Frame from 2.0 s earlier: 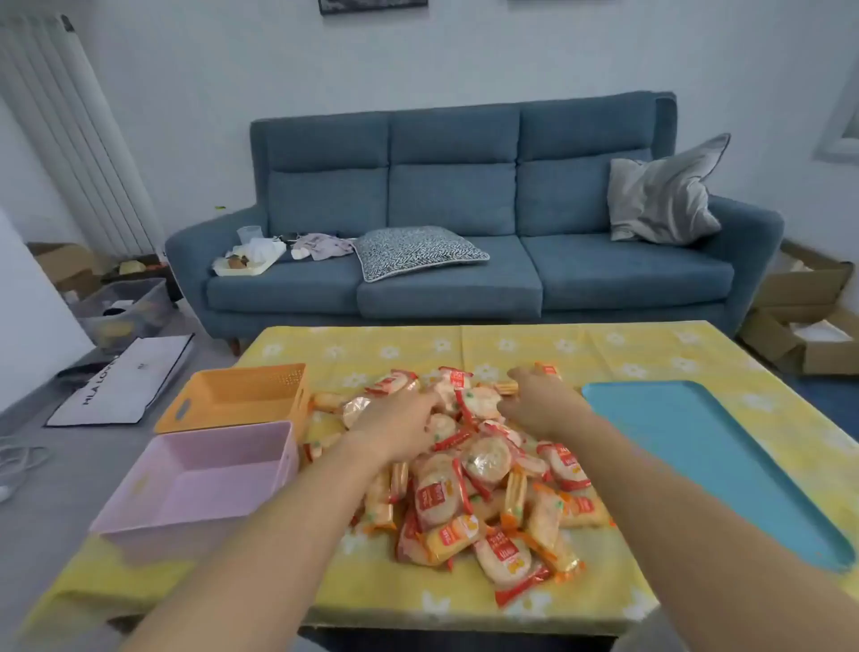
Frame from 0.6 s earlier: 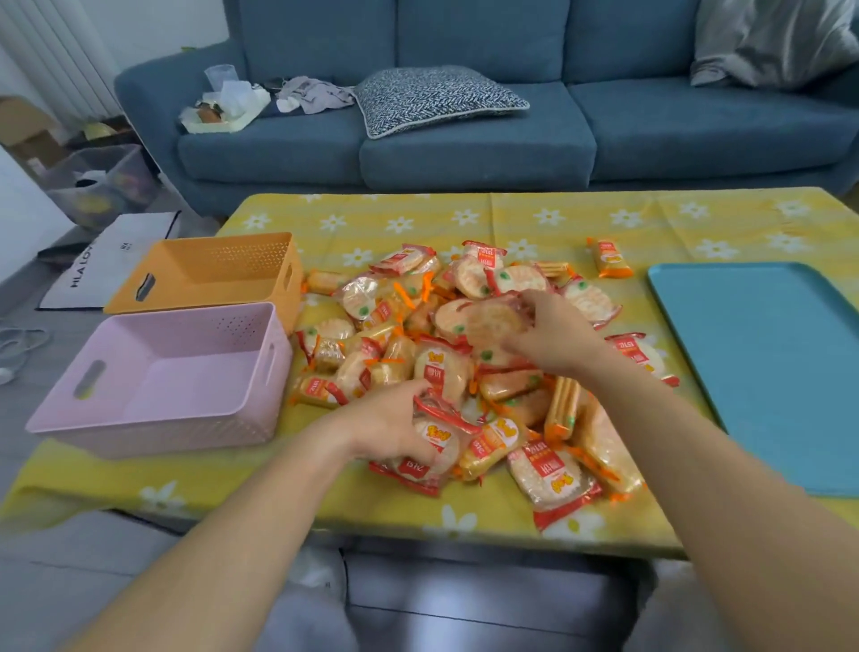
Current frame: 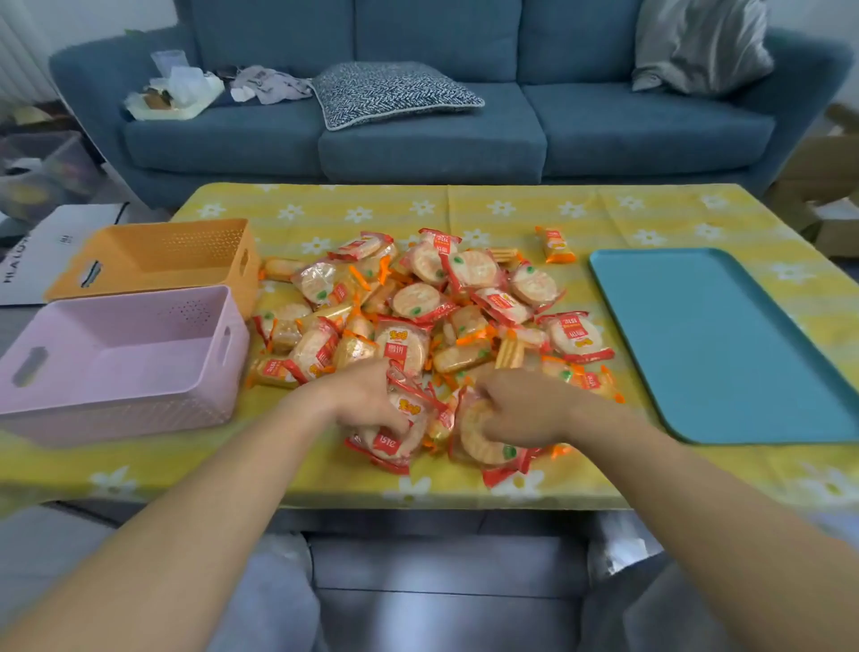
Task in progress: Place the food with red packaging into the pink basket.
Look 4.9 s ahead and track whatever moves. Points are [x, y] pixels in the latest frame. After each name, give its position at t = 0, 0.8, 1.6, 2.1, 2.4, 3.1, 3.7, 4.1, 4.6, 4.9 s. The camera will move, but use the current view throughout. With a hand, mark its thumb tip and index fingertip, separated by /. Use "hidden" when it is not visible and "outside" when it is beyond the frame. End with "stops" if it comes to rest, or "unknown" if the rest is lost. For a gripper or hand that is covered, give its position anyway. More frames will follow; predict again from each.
red-wrapped rice cracker packets: [397, 423] [365, 336] [44, 367] [62, 388] [75, 372] [67, 351] [68, 365] [72, 375] [87, 375] [78, 372]
red-wrapped rice cracker packets: [483, 428] [444, 341] outside outside outside stops
red-wrapped rice cracker packet: hidden hidden hidden [144, 400] [120, 404] [125, 371] [118, 382] [103, 392] [111, 391] [102, 391]
left hand: [410, 444]/[394, 397] [386, 332]/[369, 334] [61, 326]/[51, 334] [58, 371]/[41, 396] [88, 365]/[99, 355] [69, 350]/[35, 331] [95, 376]/[68, 367] [103, 362]/[92, 346] [98, 376]/[91, 350] [102, 363]/[90, 341]
right hand: [488, 424]/[491, 410] [452, 357]/[468, 305] [179, 327]/[178, 328] [201, 352]/[217, 359] [122, 402]/[125, 377] [139, 357]/[144, 338] [118, 361]/[133, 361] [125, 357]/[98, 364] [219, 363]/[220, 352] [151, 339]/[157, 351]

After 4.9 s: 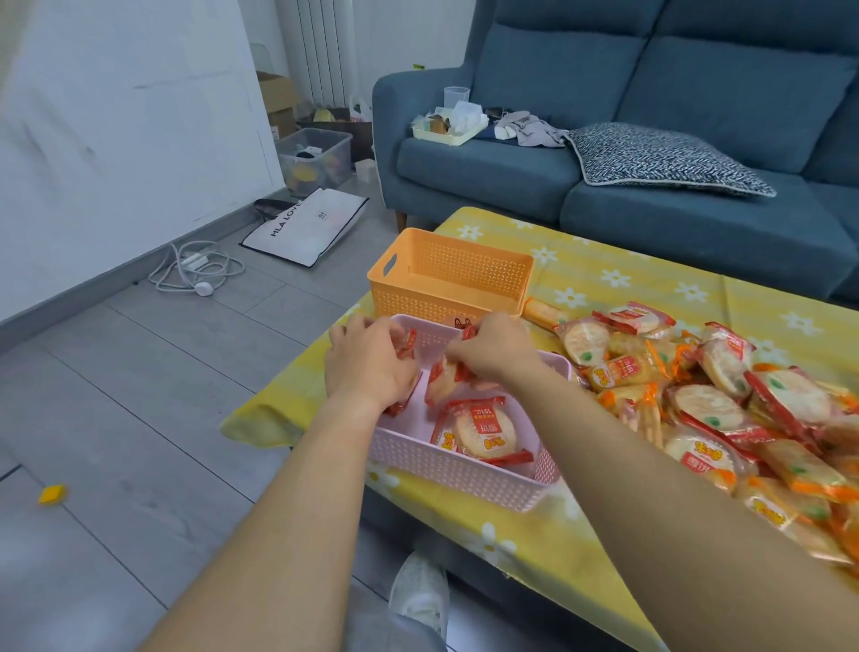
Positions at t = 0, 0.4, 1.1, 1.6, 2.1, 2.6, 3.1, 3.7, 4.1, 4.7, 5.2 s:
red-wrapped rice cracker packets: [403, 363] [409, 385] [399, 400] hidden hidden hidden hidden hidden [396, 355] stops
red-wrapped rice cracker packets: [483, 429] [483, 429] [483, 429] [483, 429] [471, 377] [436, 382] [457, 387] [445, 398] [430, 390] stops
red-wrapped rice cracker packets: hidden hidden hidden hidden hidden [701, 460] [701, 460] [701, 460] [701, 460] [734, 383] [786, 382]
left hand: [409, 357]/[402, 333] [422, 355]/[428, 346] [403, 348]/[420, 336] [431, 370]/[420, 363] [428, 359]/[424, 350] [430, 367]/[434, 351] [432, 360]/[437, 345] [454, 365]/[447, 347] [664, 450]/[654, 412] [757, 395]/[731, 357] [821, 392]/[789, 372]
right hand: [458, 352]/[463, 367] [471, 362]/[464, 366] [461, 372]/[460, 368] [469, 369]/[462, 342] [460, 353]/[477, 381] [462, 446]/[467, 412] [471, 369]/[482, 368] [472, 393]/[465, 405] [777, 431]/[747, 415] [790, 405]/[766, 382] outside

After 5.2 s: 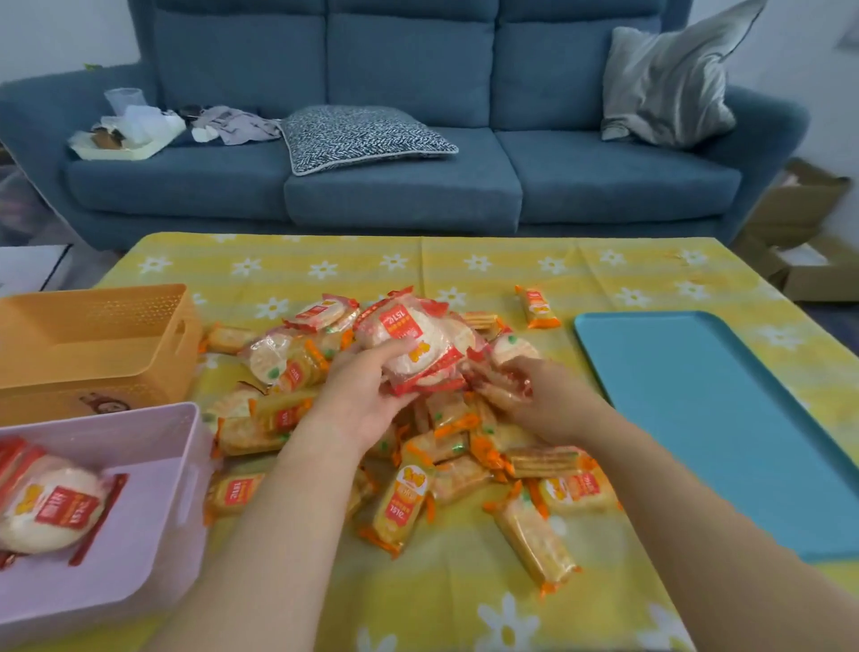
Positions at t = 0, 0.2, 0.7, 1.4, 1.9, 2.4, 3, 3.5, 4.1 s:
red-wrapped rice cracker packets: [409, 343] [441, 349] [460, 347] [106, 372] outside [40, 528] [57, 489] outside outside
red-wrapped rice cracker packets: [497, 383] [553, 367] [552, 414] [241, 371] [49, 566] [76, 557] stops
left hand: [420, 346]/[410, 332] [446, 360]/[440, 347] [473, 353]/[447, 346] [131, 371]/[99, 349] outside [8, 499]/outside [45, 508]/[13, 498] outside outside
right hand: [498, 410]/[500, 374] [572, 354]/[568, 351] [544, 416]/[577, 399] [228, 383]/[290, 329] [77, 452]/[86, 423] [51, 490]/[39, 476] [85, 374]/[67, 377] [52, 403]/[33, 410] outside

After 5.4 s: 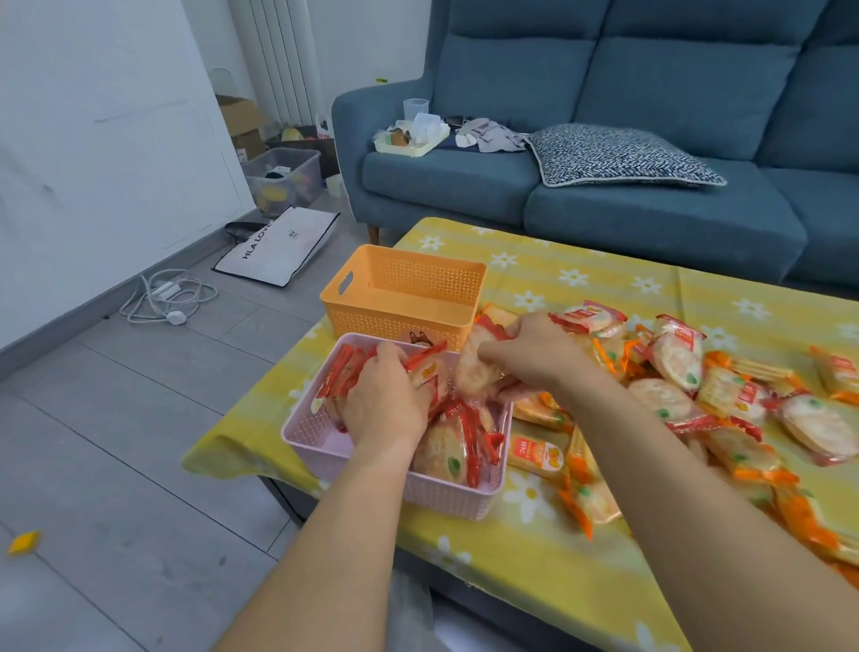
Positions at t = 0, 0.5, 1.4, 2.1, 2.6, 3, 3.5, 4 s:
red-wrapped rice cracker packets: [424, 374] [436, 384] [432, 375] [441, 390] [439, 381] [439, 388] [450, 384] [448, 380]
red-wrapped rice cracker packets: [454, 446] [454, 446] [455, 447] [459, 450] [465, 456] [469, 420] [471, 439] [462, 431]
left hand: [428, 378]/[403, 359] [427, 347]/[414, 354] [425, 366]/[411, 364] [447, 381]/[439, 352] [434, 373]/[424, 352] [451, 345]/[453, 349] [454, 395]/[437, 355] [451, 386]/[433, 354]
right hand: [485, 354]/[503, 356] [452, 368]/[465, 382] [452, 418]/[464, 417] [481, 365]/[480, 375] [467, 428]/[471, 424] [453, 359]/[468, 374] [472, 397]/[495, 387] [499, 410]/[494, 392]

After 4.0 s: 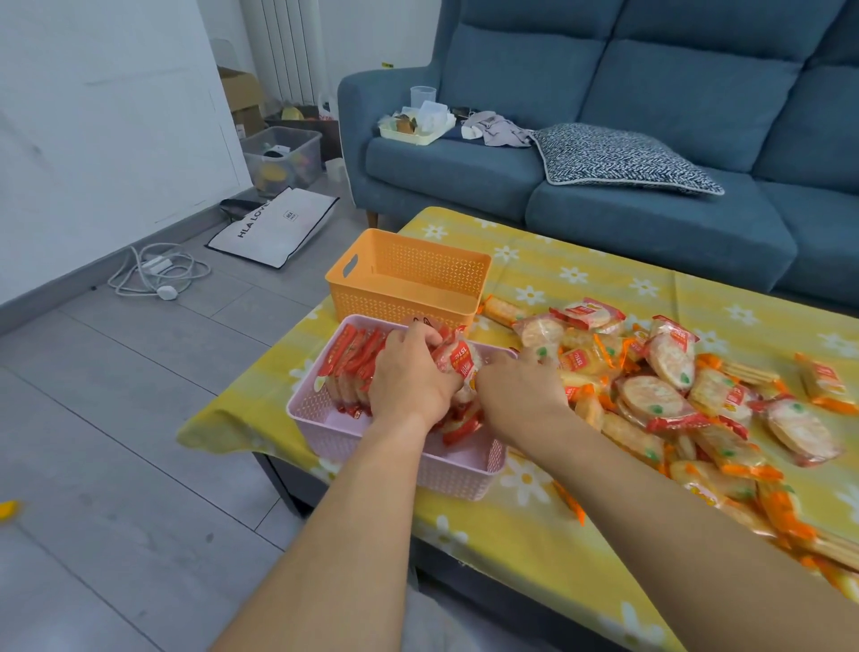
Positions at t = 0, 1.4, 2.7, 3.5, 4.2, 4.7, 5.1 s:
red-wrapped rice cracker packets: [456, 366] [428, 367] hidden [398, 374] stops
red-wrapped rice cracker packets: [464, 417] [478, 413] [478, 401] [458, 389] stops
red-wrapped rice cracker packets: [671, 354] [671, 354] [671, 354] [671, 354] [682, 350] [657, 391] [662, 405]
red-wrapped rice cracker packets: [799, 430] [799, 430] [799, 430] [799, 430] [802, 421] [763, 389] [749, 389]
left hand: [456, 372]/[441, 340] [454, 413]/[424, 376] [471, 365]/[469, 362] [659, 420]/[662, 408] [689, 345]/[681, 337] [680, 395]/[652, 361] [694, 415]/[650, 389]
right hand: [502, 397]/[497, 380] [478, 366]/[499, 353] [520, 365]/[511, 364] [747, 436]/[731, 444] [808, 438]/[843, 422] [743, 404]/[762, 407] [735, 395]/[751, 392]

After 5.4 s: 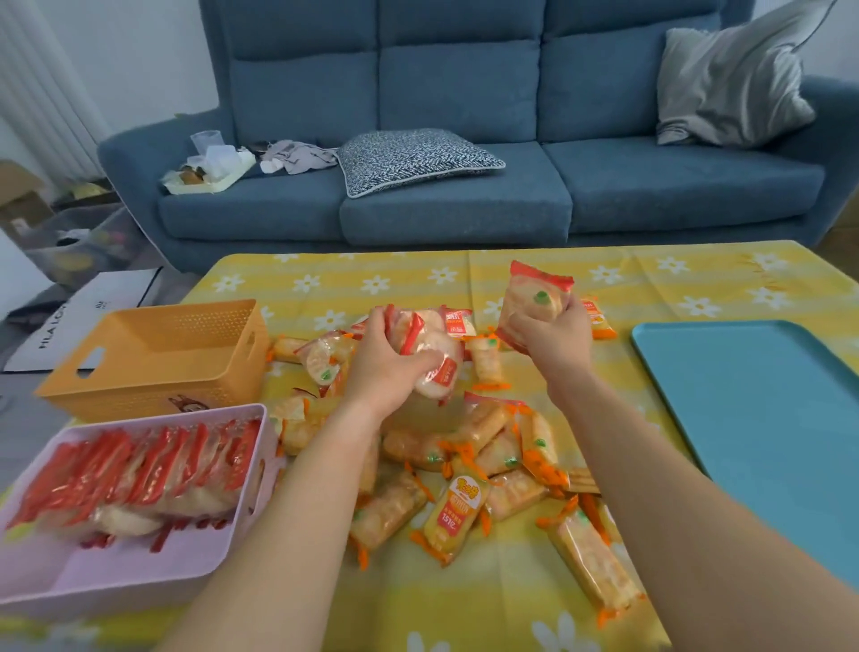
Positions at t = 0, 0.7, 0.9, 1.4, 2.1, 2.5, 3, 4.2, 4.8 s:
red-wrapped rice cracker packets: [427, 352] [31, 533] [48, 539] [66, 531] [63, 449] [31, 461] outside outside outside
red-wrapped rice cracker packets: [533, 304] [127, 532] [147, 546] [147, 546] [147, 546] [147, 546] [147, 546] [33, 567] [54, 497]
left hand: [442, 354]/[399, 310] [57, 545]/[32, 499] outside outside/[43, 507] [45, 523]/[25, 522] outside outside outside [22, 497]/outside
right hand: [510, 319]/[533, 298] [84, 559]/[151, 481] [118, 492]/[153, 443] [62, 550]/[76, 458] [116, 423]/[114, 407] [90, 427]/[63, 418] [1, 469]/outside [52, 575]/[71, 557] [40, 547]/[49, 484]

